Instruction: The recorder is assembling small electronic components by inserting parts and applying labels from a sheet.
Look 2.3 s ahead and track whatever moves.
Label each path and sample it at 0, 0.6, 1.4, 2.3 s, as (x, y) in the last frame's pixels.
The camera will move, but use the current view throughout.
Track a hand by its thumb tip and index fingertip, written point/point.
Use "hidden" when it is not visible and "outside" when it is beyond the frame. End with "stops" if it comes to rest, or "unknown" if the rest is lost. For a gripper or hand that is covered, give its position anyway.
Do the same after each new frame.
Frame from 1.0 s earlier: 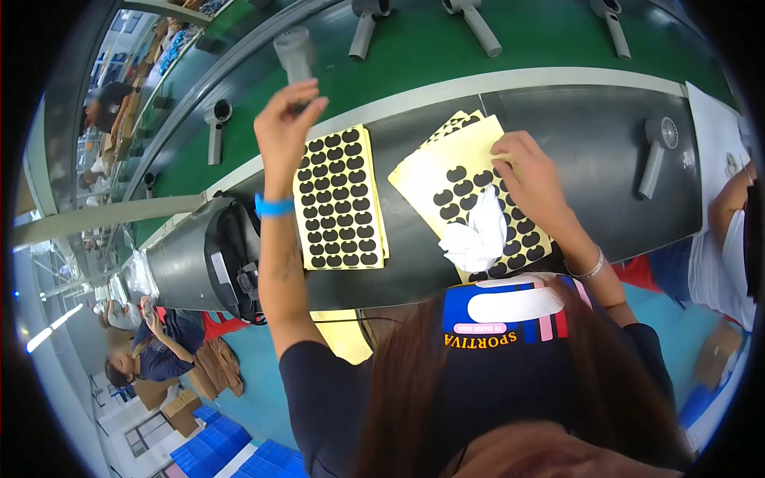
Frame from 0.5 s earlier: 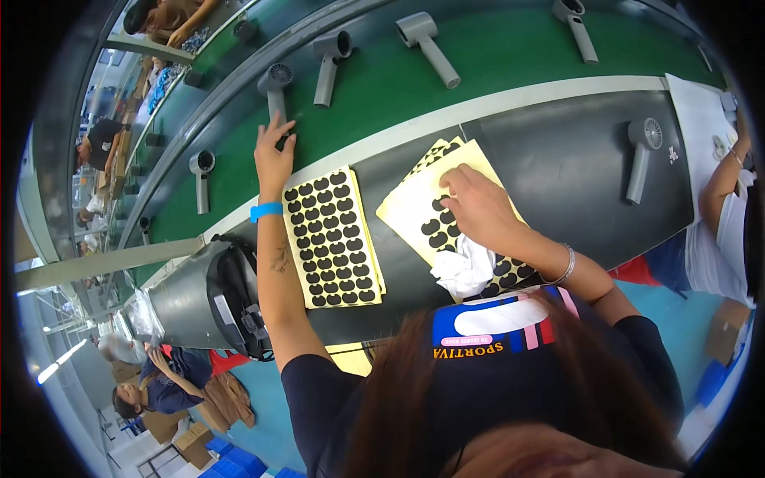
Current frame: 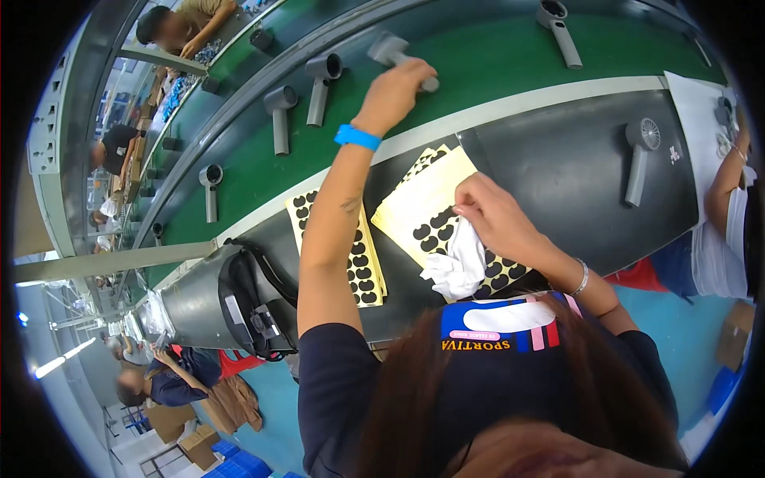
grey handheld fan housing: (400, 60) (424, 213) (441, 209) (448, 209)
black oval sticker: hidden (467, 237) (475, 234) (482, 233)
left hand: (413, 86)/(431, 69) (455, 250)/(443, 197) (480, 247)/(475, 203) (477, 238)/(481, 208)
right hand: (460, 208)/(465, 203) (492, 231)/(501, 188) (498, 230)/(500, 194) (501, 229)/(507, 188)

